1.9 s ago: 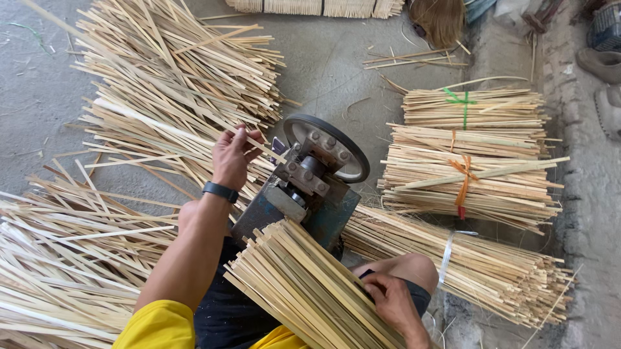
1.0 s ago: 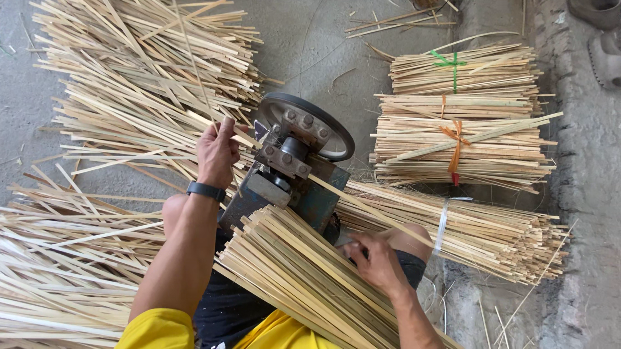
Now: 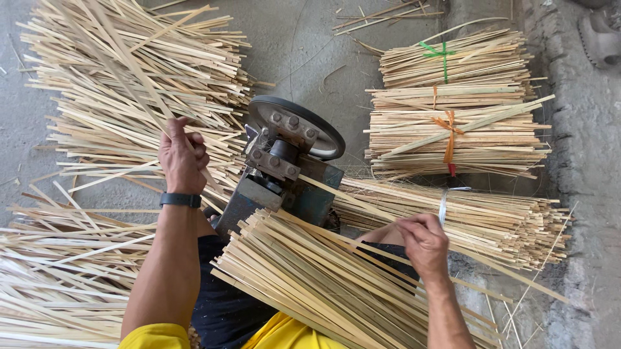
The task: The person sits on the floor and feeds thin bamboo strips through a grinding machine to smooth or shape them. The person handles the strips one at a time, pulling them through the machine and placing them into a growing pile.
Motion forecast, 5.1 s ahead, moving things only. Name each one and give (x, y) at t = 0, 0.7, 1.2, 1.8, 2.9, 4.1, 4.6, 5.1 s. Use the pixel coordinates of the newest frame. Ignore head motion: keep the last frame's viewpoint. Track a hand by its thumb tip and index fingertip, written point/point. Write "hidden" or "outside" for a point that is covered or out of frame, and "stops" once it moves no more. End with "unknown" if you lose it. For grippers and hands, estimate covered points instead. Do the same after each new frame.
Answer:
bunch of pale thin bamboo strips: (136, 82) (169, 89) (119, 79) (170, 87) (169, 81) (158, 77) (176, 69) (125, 70)
left hand: (171, 119)/(187, 122) (208, 120)/(220, 126) (166, 117)/(185, 121) (210, 122)/(224, 134) (208, 119)/(213, 130) (208, 128)/(208, 131) (211, 101)/(218, 113) (173, 110)/(182, 120)
right hand: (396, 226)/(394, 222) (389, 250)/(387, 244) (415, 246)/(411, 243) (361, 260)/(362, 259) (367, 262)/(365, 261) (389, 211)/(394, 194) (365, 261)/(365, 262) (386, 225)/(384, 219)

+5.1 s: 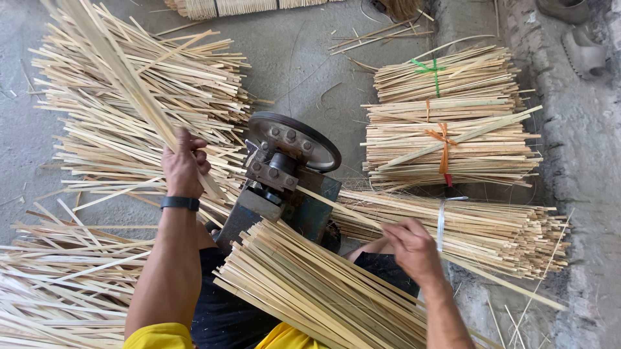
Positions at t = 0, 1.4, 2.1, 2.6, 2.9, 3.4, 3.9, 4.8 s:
bunch of pale thin bamboo strips: (136, 92) (159, 101) (164, 92) (133, 101) (177, 100) (172, 97) (139, 95) (128, 96)
left hand: (180, 128)/(187, 137) (204, 135)/(204, 142) (197, 125)/(208, 132) (180, 136)/(187, 145) (217, 136)/(218, 139) (206, 131)/(212, 138) (187, 133)/(193, 145) (186, 128)/(189, 138)
right hand: (385, 234)/(383, 228) (355, 240)/(354, 229) (393, 246)/(389, 242) (389, 227)/(387, 224) (350, 237)/(349, 229) (401, 246)/(395, 241) (358, 249)/(357, 240) (356, 246)/(357, 236)

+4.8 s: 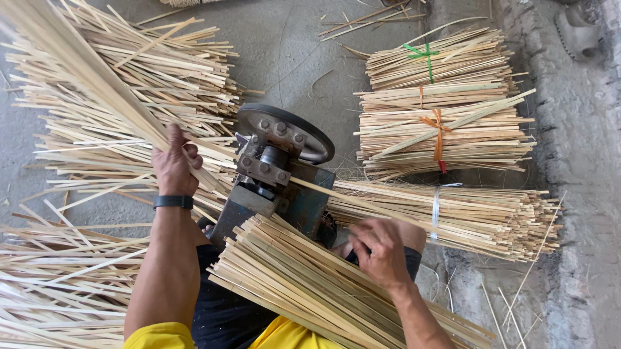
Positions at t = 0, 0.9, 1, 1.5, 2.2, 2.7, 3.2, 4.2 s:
bunch of pale thin bamboo strips: (107, 92) (109, 96) (109, 97) (144, 92) (166, 84) (123, 104) (144, 75) (140, 78)
left hand: (171, 124)/(175, 134) (170, 128)/(175, 133) (162, 128)/(170, 135) (205, 135)/(200, 136) (206, 122)/(208, 131) (170, 124)/(178, 133) (197, 125)/(200, 132) (189, 124)/(194, 131)
right hand: (351, 238)/(351, 228) (366, 266)/(366, 263) (378, 258)/(375, 256) (360, 228)/(359, 218) (364, 265)/(365, 259) (408, 227)/(407, 222) (352, 269)/(354, 263) (350, 244)/(350, 237)

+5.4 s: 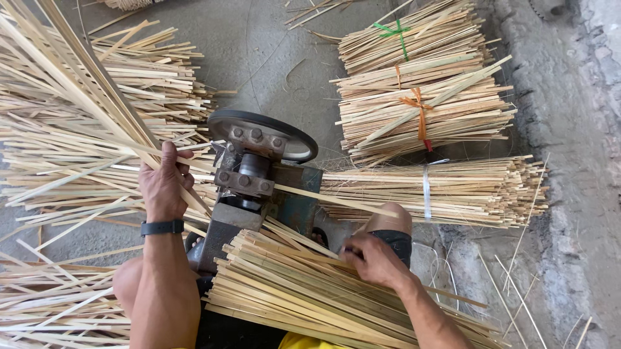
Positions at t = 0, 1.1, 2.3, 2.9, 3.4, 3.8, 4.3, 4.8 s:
bunch of pale thin bamboo strips: (102, 102) (90, 103) (105, 108) (92, 106) (80, 120) (102, 107) (67, 128) (99, 111)
left hand: (166, 142)/(170, 148) (161, 144)/(163, 149) (170, 148)/(166, 148) (157, 144)/(161, 149) (153, 147)/(154, 151) (167, 145)/(170, 149) (131, 145)/(142, 152) (171, 147)/(164, 145)
right hand: (348, 257)/(346, 256) (348, 265)/(348, 259) (349, 228)/(349, 220) (387, 225)/(381, 220) (346, 245)/(344, 238) (348, 268)/(347, 266) (393, 235)/(390, 232) (351, 241)/(350, 235)

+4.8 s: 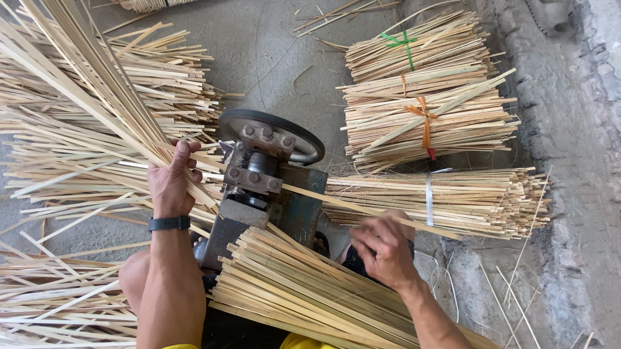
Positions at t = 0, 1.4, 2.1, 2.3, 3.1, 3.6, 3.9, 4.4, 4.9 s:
bunch of pale thin bamboo strips: (116, 107) (117, 106) (77, 126) (88, 119) (111, 103) (83, 116) (114, 113) (106, 117) (73, 121)
left hand: (183, 144)/(176, 142) (180, 141)/(179, 141) (142, 142)/(151, 151) (157, 141)/(158, 146) (176, 142)/(174, 142) (157, 147)/(153, 144) (185, 147)/(176, 142) (174, 143)/(175, 144) (147, 144)/(151, 145)
right hand: (354, 242)/(353, 236) (356, 262)/(354, 260) (407, 236)/(406, 233) (374, 225)/(371, 218) (369, 267)/(369, 261) (411, 231)/(409, 226) (359, 247)/(359, 242) (398, 249)/(395, 249) (374, 227)/(374, 217)

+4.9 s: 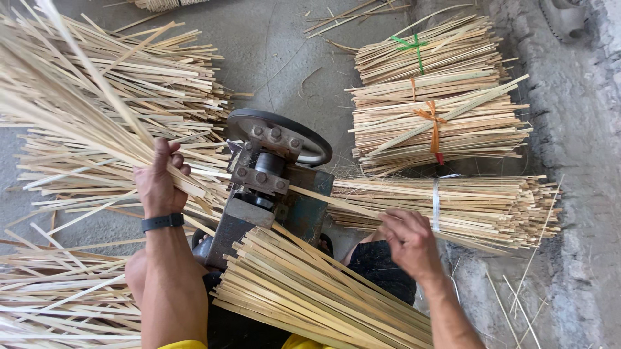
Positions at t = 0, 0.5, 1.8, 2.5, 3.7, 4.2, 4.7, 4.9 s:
thick bundle of yellowish bamboo strips: (335, 299) (335, 299) (335, 299) (335, 299) (294, 290) (292, 283) (300, 287) (272, 325)
bunch of pale thin bamboo strips: (87, 116) (124, 110) (120, 115) (97, 117) outside outside outside outside
left hand: (158, 141)/(162, 142) (189, 139)/(188, 140) (188, 141)/(185, 142) (167, 144)/(164, 145) (9, 234)/(16, 240) outside (246, 325)/(227, 321) (275, 305)/(281, 290)
right hand: (380, 230)/(380, 220) (367, 269)/(363, 269) (356, 275)/(350, 267) (377, 226)/(377, 219) (345, 262)/(349, 248) (340, 251)/(345, 240) (339, 261)/(340, 257) (319, 300)/(307, 282)

